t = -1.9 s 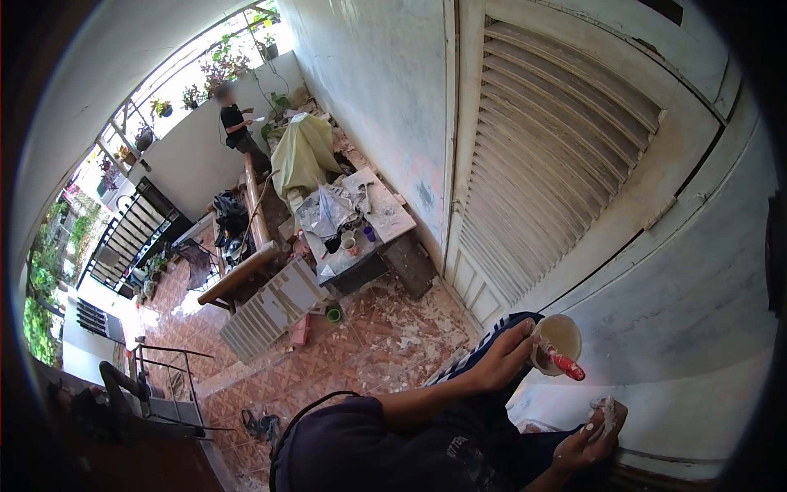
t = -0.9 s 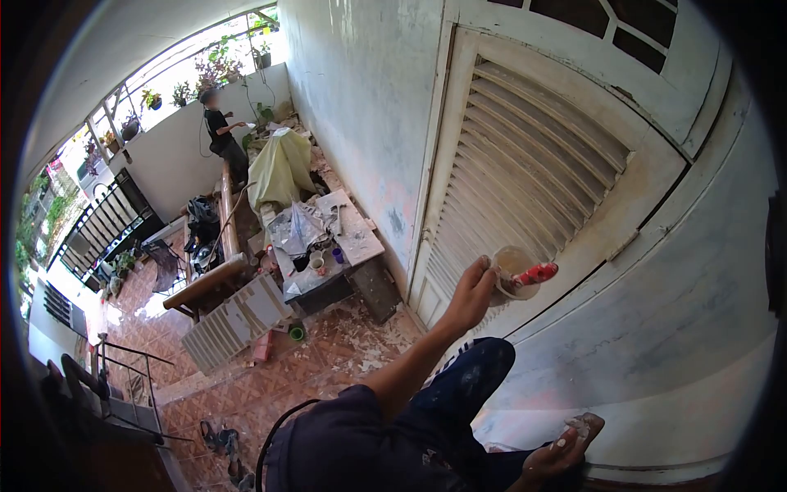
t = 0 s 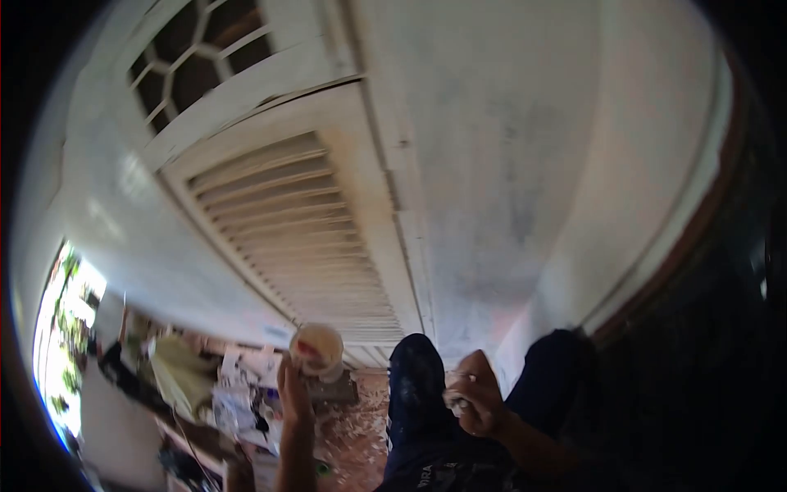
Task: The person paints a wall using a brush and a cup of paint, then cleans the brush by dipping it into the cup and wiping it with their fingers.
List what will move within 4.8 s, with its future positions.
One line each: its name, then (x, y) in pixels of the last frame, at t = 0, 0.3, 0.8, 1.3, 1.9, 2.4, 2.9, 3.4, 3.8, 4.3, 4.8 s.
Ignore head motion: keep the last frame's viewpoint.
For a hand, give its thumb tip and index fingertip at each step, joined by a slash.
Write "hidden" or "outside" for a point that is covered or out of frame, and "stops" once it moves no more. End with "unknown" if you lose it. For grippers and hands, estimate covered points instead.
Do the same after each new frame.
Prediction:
plastic paint cup: (317, 351) (399, 373) (431, 358) (441, 360) (472, 348) (460, 339) (449, 341) stops
red-handled paintbrush: (307, 352) (388, 376) (434, 364) (448, 380) (496, 346) (505, 343) (536, 242) (527, 262) (531, 231) (537, 181) (496, 284)
left hand: (293, 357)/(302, 346) (376, 380)/(384, 365) (406, 366)/(413, 360) (427, 369)/(431, 372) (455, 353)/(453, 362) (448, 345)/(449, 352) (437, 347)/(438, 353) stops
right hand: (456, 397)/(453, 400) (457, 394)/(453, 390) (448, 371)/(468, 321) (448, 387)/(452, 372) (494, 344)/(500, 343) (518, 333)/(520, 341) (547, 246)/(544, 249) (534, 259)/(530, 265) (535, 233)/(547, 237) (553, 179)/(550, 191) (500, 281)/(503, 290)

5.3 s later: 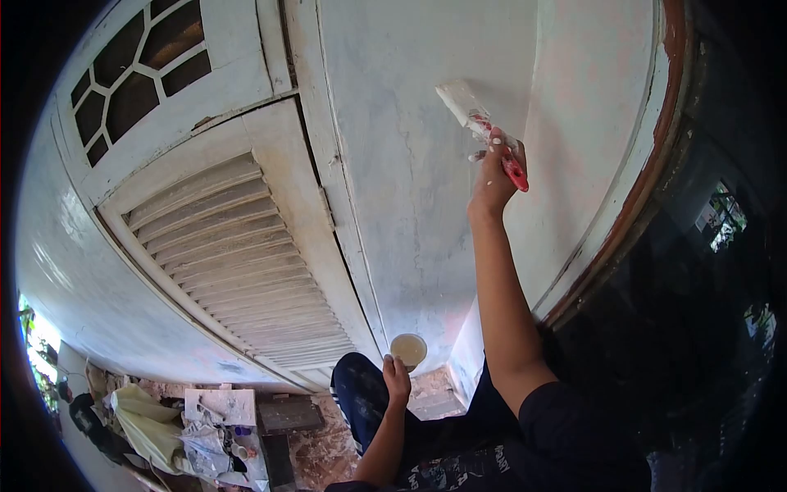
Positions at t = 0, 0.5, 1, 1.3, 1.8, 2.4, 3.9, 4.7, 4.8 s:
red-handled paintbrush: (484, 133) (453, 281) (495, 161) (462, 292) (495, 207) (459, 311) (437, 256) (482, 289) (476, 311)
left hand: (397, 358)/(400, 363) (395, 359)/(399, 363) (398, 357)/(401, 362) (396, 359)/(401, 362) (397, 355)/(401, 363) (397, 356)/(401, 357) (381, 361)/(384, 355) (396, 366)/(397, 375) (396, 366)/(397, 368)
right hand: (497, 131)/(493, 138) (457, 273)/(458, 282) (505, 162)/(505, 162) (465, 286)/(467, 296) (502, 211)/(501, 209) (457, 302)/(458, 309) (438, 260)/(441, 260) (490, 289)/(490, 295) (484, 311)/(483, 313)

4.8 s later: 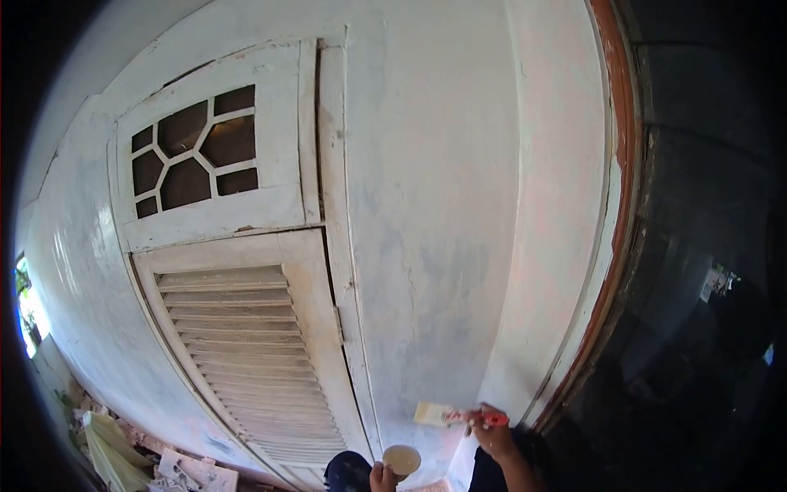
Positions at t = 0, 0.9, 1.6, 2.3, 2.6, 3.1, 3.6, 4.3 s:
plastic paint cup: (401, 461) (414, 473) (417, 448) (429, 442) (422, 445) (420, 440) (419, 442) (443, 452)
red-handled paintbrush: (461, 417) (429, 469) (429, 447) (395, 448) (382, 446) (385, 443) (391, 451) (428, 466)
left hand: (387, 464)/(389, 467) (400, 477)/(404, 477) (396, 457)/(400, 451) (393, 440)/(410, 438) (386, 442)/(403, 442) (386, 441)/(400, 442) (386, 446)/(399, 444) (414, 454)/(424, 450)
right hand: (469, 417)/(468, 419) (424, 470)/(430, 468) (433, 464)/(449, 430) (444, 471)/(453, 438) (450, 468)/(458, 441) (448, 463)/(456, 453) (454, 461)/(455, 452) (441, 478)/(451, 433)

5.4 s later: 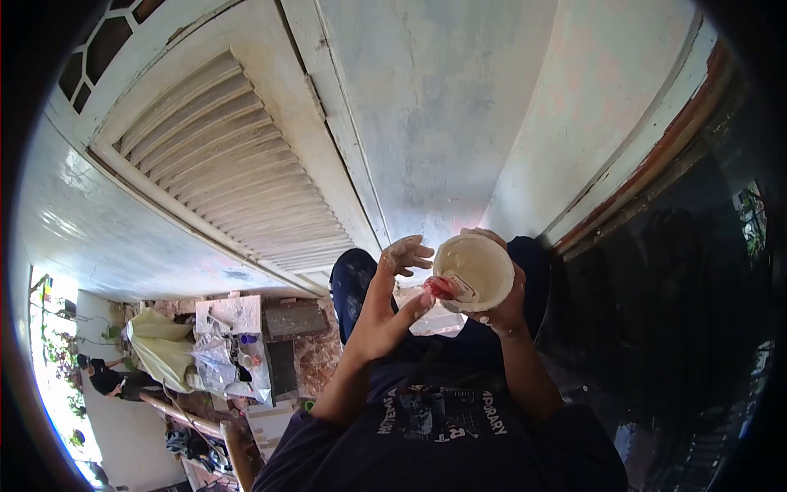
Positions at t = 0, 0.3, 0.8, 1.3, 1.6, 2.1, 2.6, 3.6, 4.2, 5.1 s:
plastic paint cup: (473, 273) (466, 276) (452, 299) (455, 297) (458, 294) (459, 292) stops
red-handled paintbrush: (446, 289) (439, 292) (426, 326) (434, 324) (438, 322) (440, 317) (440, 315) (441, 311) stops
left hand: (433, 301)/(419, 243) (436, 312)/(428, 244) (395, 273)/(407, 288) (387, 273)/(381, 230) (384, 285)/(367, 226) (385, 289)/(345, 218) (376, 268)/(357, 228) (373, 266)/(368, 228) (361, 260)/(350, 223) (344, 263)/(346, 222)
right hand: (454, 306)/(472, 238) (456, 314)/(467, 246) (449, 340)/(446, 268) (451, 336)/(450, 268) (452, 334)/(451, 263) (453, 333)/(453, 260) (452, 332)/(455, 259) (453, 331)/(460, 254) stops

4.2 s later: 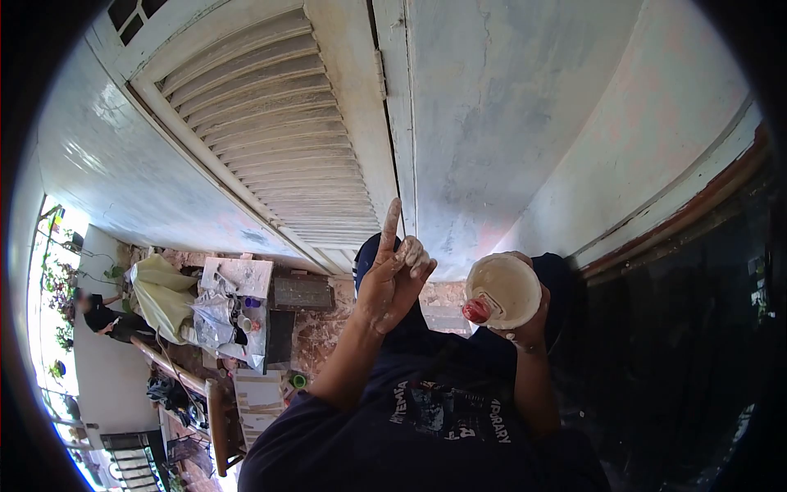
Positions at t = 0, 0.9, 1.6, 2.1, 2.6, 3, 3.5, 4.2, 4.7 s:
left hand: (411, 244)/(402, 206) (395, 243)/(399, 203) (390, 252)/(389, 269) (417, 267)/(426, 281) (424, 267)/(428, 275) (430, 262)/(437, 253) (428, 260)/(431, 230) (396, 249)/(402, 272) (405, 248)/(412, 264)

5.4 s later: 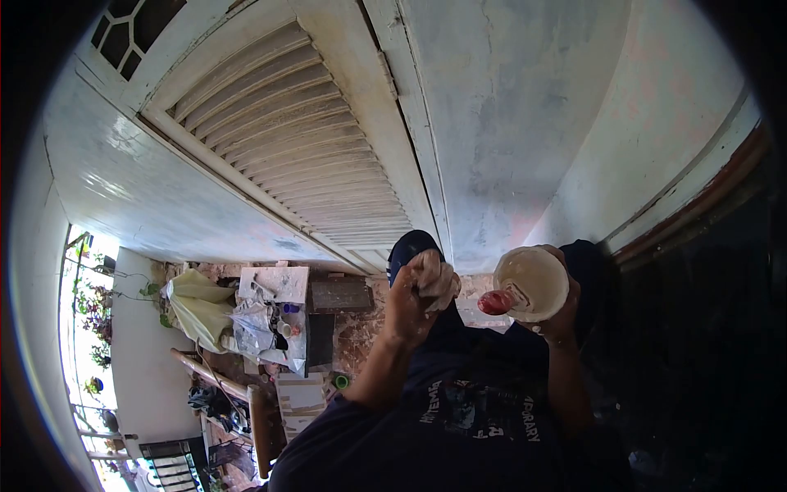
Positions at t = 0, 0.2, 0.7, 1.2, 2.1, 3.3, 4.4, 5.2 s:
left hand: (422, 261)/(420, 285) (424, 261)/(423, 292) (437, 282)/(436, 293) (442, 275)/(451, 277) (437, 275)/(422, 296) (429, 272)/(422, 265) (439, 280)/(396, 223) (436, 272)/(395, 211)

